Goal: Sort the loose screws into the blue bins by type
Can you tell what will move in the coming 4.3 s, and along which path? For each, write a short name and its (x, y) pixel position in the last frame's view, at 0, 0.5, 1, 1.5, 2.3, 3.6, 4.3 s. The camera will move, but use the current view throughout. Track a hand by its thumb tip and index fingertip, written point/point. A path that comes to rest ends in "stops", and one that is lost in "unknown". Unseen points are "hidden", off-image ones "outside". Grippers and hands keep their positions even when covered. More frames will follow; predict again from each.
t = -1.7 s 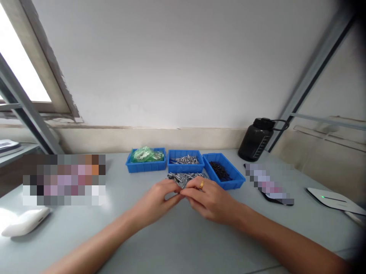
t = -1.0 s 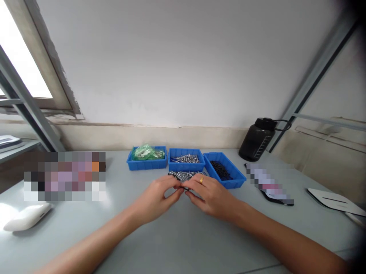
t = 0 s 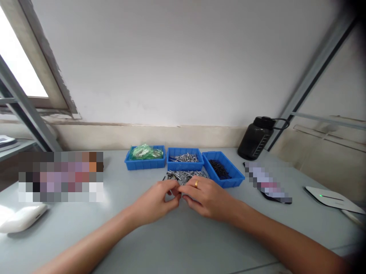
left hand: (175, 198)/(178, 200) (175, 195)/(177, 197) (176, 192)/(176, 194) (177, 189)/(177, 193) stops
right hand: (188, 197)/(179, 194) (188, 191)/(185, 191) (188, 188)/(187, 189) (187, 189)/(188, 191) (187, 190)/(187, 192) (187, 189)/(184, 188) (188, 187)/(185, 188)

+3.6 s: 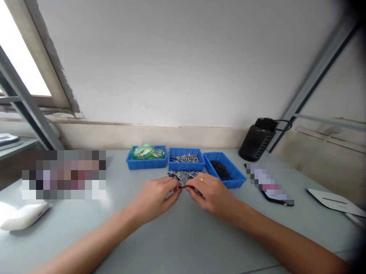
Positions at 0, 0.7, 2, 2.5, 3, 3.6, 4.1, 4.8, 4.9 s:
right hand: (189, 189)/(186, 188) (189, 187)/(186, 187) (188, 189)/(186, 190) (189, 190)/(184, 184) (188, 197)/(185, 196) (187, 198)/(184, 198) (188, 192)/(184, 191) (187, 200)/(182, 199) (187, 201)/(182, 199)

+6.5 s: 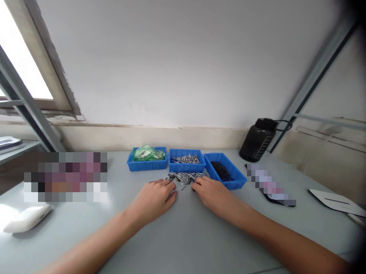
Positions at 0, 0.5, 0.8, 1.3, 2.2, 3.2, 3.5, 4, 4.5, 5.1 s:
metal screw: hidden hidden (186, 185) (184, 184) (183, 191) stops
left hand: (175, 191)/(172, 193) (175, 190)/(172, 194) (175, 191)/(172, 194) (176, 191)/(172, 195) (181, 199)/(177, 203) (181, 192)/(179, 191) stops
right hand: (202, 189)/(196, 192) (201, 191)/(194, 194) (201, 191)/(193, 194) (198, 189)/(185, 191) (191, 196)/(183, 200) (190, 189)/(188, 189) stops

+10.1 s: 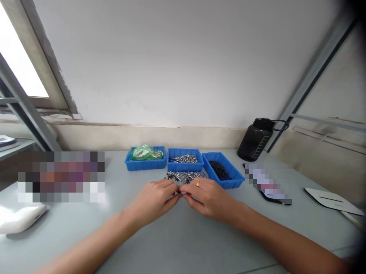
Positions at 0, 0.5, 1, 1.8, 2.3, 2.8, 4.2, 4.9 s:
metal screw: (180, 193) (177, 196) (179, 194) (180, 192) (180, 188) (196, 176) hidden hidden
left hand: (178, 194)/(174, 197) (176, 200)/(173, 202) (175, 200)/(173, 204) (178, 195)/(175, 198) (177, 189)/(176, 189) (174, 189)/(174, 188) (174, 192)/(171, 196) (174, 192)/(171, 195)
right hand: (186, 196)/(181, 194) (184, 206)/(180, 205) (186, 203)/(183, 204) (187, 192)/(188, 195) (186, 198)/(184, 197) (198, 175)/(198, 175) (192, 190)/(194, 188) (191, 187)/(191, 184)

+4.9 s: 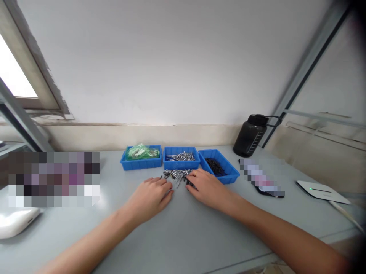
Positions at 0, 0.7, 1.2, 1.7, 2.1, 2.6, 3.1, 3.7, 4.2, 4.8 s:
metal screw: hidden hidden hidden (179, 185) (179, 185) (178, 192) (173, 190) (174, 190) (175, 186) (172, 190)
left hand: (170, 191)/(168, 194) (170, 186)/(170, 188) (170, 186)/(170, 189) (170, 185)/(169, 188) (174, 188)/(175, 187) (178, 194)/(179, 193) (172, 192)/(174, 192) (172, 194)/(173, 195) (174, 189)/(174, 188) (169, 193)/(170, 193)
right hand: (188, 185)/(187, 182) (183, 196)/(180, 193) (183, 195)/(179, 194) (185, 185)/(183, 187) (186, 187)/(188, 191) (184, 191)/(188, 195) (183, 199)/(176, 196) (183, 197)/(180, 196) (184, 193)/(184, 193) (183, 198)/(176, 194)

